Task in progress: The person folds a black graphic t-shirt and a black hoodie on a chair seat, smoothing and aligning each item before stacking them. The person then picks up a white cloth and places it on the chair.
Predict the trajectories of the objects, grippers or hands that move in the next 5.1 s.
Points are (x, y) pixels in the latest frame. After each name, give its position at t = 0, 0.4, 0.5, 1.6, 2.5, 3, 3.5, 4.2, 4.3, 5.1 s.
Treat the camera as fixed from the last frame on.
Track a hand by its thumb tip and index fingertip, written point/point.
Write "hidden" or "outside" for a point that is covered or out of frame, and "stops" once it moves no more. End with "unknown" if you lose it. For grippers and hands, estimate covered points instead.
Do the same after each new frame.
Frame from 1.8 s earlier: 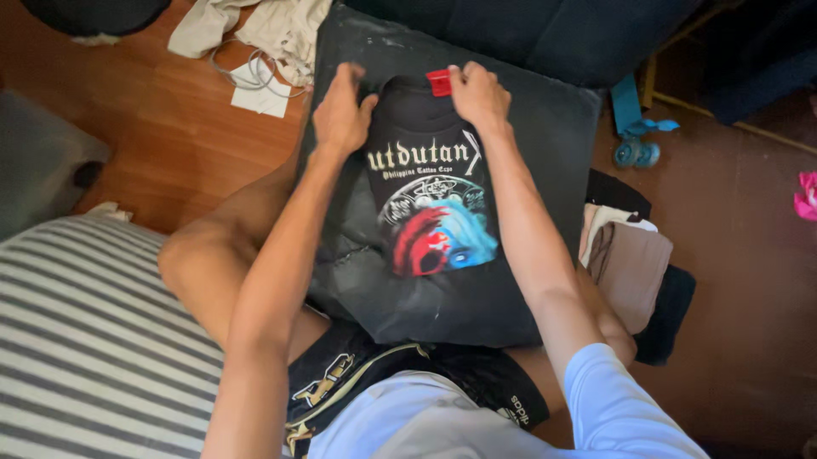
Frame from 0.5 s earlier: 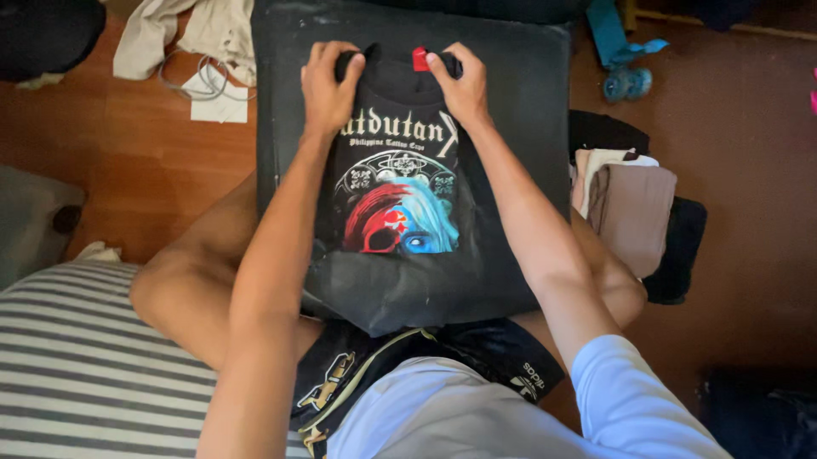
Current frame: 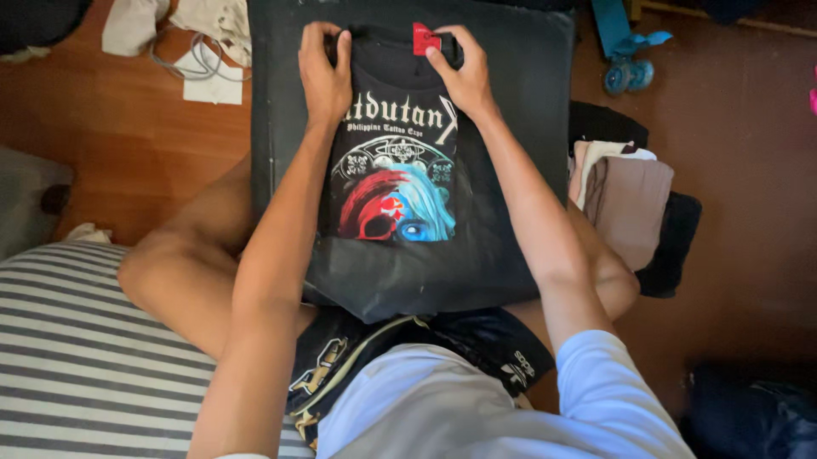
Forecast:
black graphic t-shirt: (396, 143) (394, 144) (396, 144) (400, 135) (395, 142) (410, 161) (463, 164) (664, 203) (659, 207) (635, 218)
left hand: (345, 36)/(337, 37) (349, 40)/(343, 38) (351, 39)/(345, 35) (405, 120)/(388, 65) (433, 91)/(425, 29) (399, 129)/(392, 91) (467, 128)/(471, 92) (722, 156)/(725, 122) (720, 161)/(721, 132) (667, 216)/(697, 193)
right hand: (431, 54)/(439, 40) (433, 56)/(442, 41) (435, 57)/(445, 39) (415, 133)/(440, 85) (391, 238)/(398, 201) (484, 219)/(528, 192) (565, 237)/(584, 219) (744, 289)/(775, 283) (719, 285)/(748, 282) (647, 249)/(687, 236)

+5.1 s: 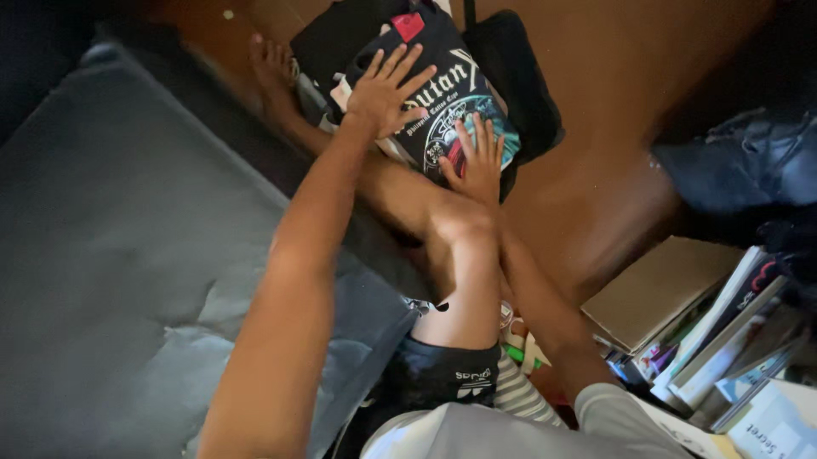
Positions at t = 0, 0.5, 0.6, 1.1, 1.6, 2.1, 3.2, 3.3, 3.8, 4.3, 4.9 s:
black graphic t-shirt: (440, 102) (474, 70) stops
cream trousers: outside outside outside outside outside outside outside outside (51, 352) (190, 325) (298, 124)
left hand: (426, 114)/(432, 67) (388, 109)/(382, 66) (349, 116)/(336, 81) outside outside outside outside outside outside (165, 394)/(165, 367) outside
right hand: (439, 158)/(457, 118) (463, 117)/(466, 99) (420, 125)/(418, 105) (1, 393)/outside outside outside outside outside (124, 325)/(103, 272) (321, 228)/(320, 204) outside

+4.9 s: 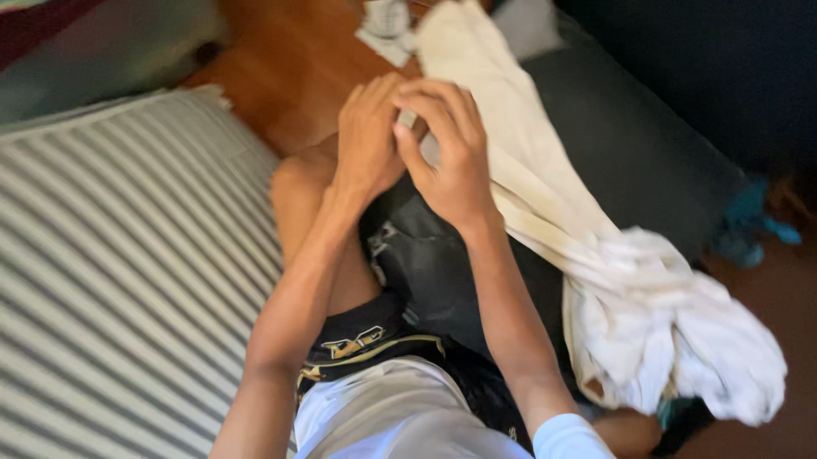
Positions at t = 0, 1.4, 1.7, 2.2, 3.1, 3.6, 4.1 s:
small pale pink garment: (208, 93) (155, 56) (276, 22) outside outside (349, 23) (655, 124)
black FACE hoodie: hidden (54, 78) (54, 78) (54, 78) (179, 31) (226, 20) (511, 116)
left hand: (429, 119)/(417, 97) (247, 45)/(241, 47) (294, 49)/(285, 49) (169, 64)/(160, 63) (285, 78)/(277, 54) (339, 27)/(334, 15) (695, 105)/(683, 92)
right hand: (399, 128)/(400, 103) (254, 52)/(225, 20) (301, 55)/(295, 17) (216, 52)/(207, 31) (279, 12)/outside (345, 1)/outside (640, 102)/(665, 76)

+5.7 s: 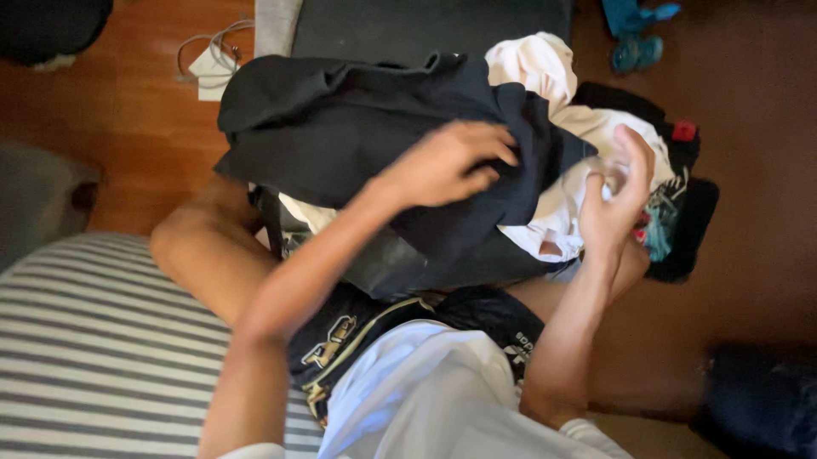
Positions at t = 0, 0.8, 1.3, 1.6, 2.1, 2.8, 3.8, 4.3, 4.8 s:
cream trousers: (581, 172) (581, 172) (581, 172) (581, 172) (469, 94) (510, 80) (299, 71) (139, 113) outside
small pale pink garment: (534, 66) (534, 66) (534, 66) (534, 66) (511, 66) (487, 55) (413, 58) (251, 119) (53, 196)
black FACE hoodie: (389, 134) (435, 109) (398, 205) (393, 208) (386, 206) (411, 202) (387, 204) (379, 208) (353, 221)
left hand: (490, 181)/(509, 157) (281, 41)/outside (366, 295)/(391, 251) (348, 240)/(355, 204) (308, 228)/(278, 168) (396, 199)/(372, 113) (223, 56)/(209, 32) unknown
right hand: (588, 166)/(611, 127) (552, 158)/(585, 127) (493, 227)/(513, 214) (424, 188)/(413, 111) (527, 105)/(544, 58) (564, 90)/(586, 56) (490, 161)/(490, 152) (462, 158)/(460, 140) (92, 172)/(57, 90)

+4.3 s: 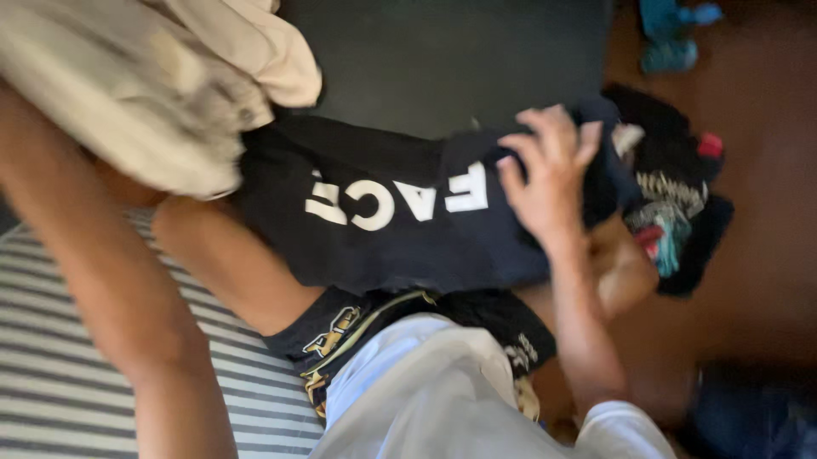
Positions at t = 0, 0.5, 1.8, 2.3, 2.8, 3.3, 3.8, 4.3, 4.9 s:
cream trousers: (216, 85) (79, 119) (156, 90) stops
small pale pink garment: (315, 101) (138, 156) hidden hidden hidden hidden hidden hidden hidden
black FACE hoodie: (408, 204) (381, 216) (365, 195) (442, 170) (507, 70) (445, 144) (451, 158) (436, 171) (455, 130)
right hand: (506, 166)/(508, 148) (116, 123)/(87, 30) (388, 132)/(400, 102) (537, 104)/(561, 99) (667, 132)/(690, 134) (515, 196)/(548, 173) (557, 259)/(560, 246) (505, 112)/(526, 82) (574, 49)/(580, 23)

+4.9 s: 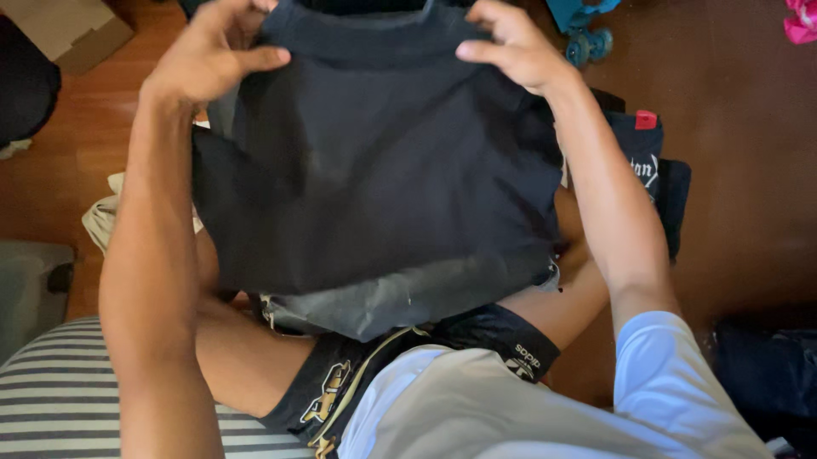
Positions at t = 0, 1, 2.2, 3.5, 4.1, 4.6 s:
black FACE hoodie: (377, 159) (376, 134) (373, 157) (283, 143) (310, 145) (318, 151)
left hand: (283, 60)/(281, 16) (247, 53)/(234, 50) (196, 172)/(191, 156) outside outside (227, 173)/(219, 134)
right hand: (457, 53)/(455, 29) (485, 47)/(505, 25) (268, 102)/(245, 72) (86, 153)/(103, 150) (87, 137)/(79, 137) (250, 32)/(245, 34)

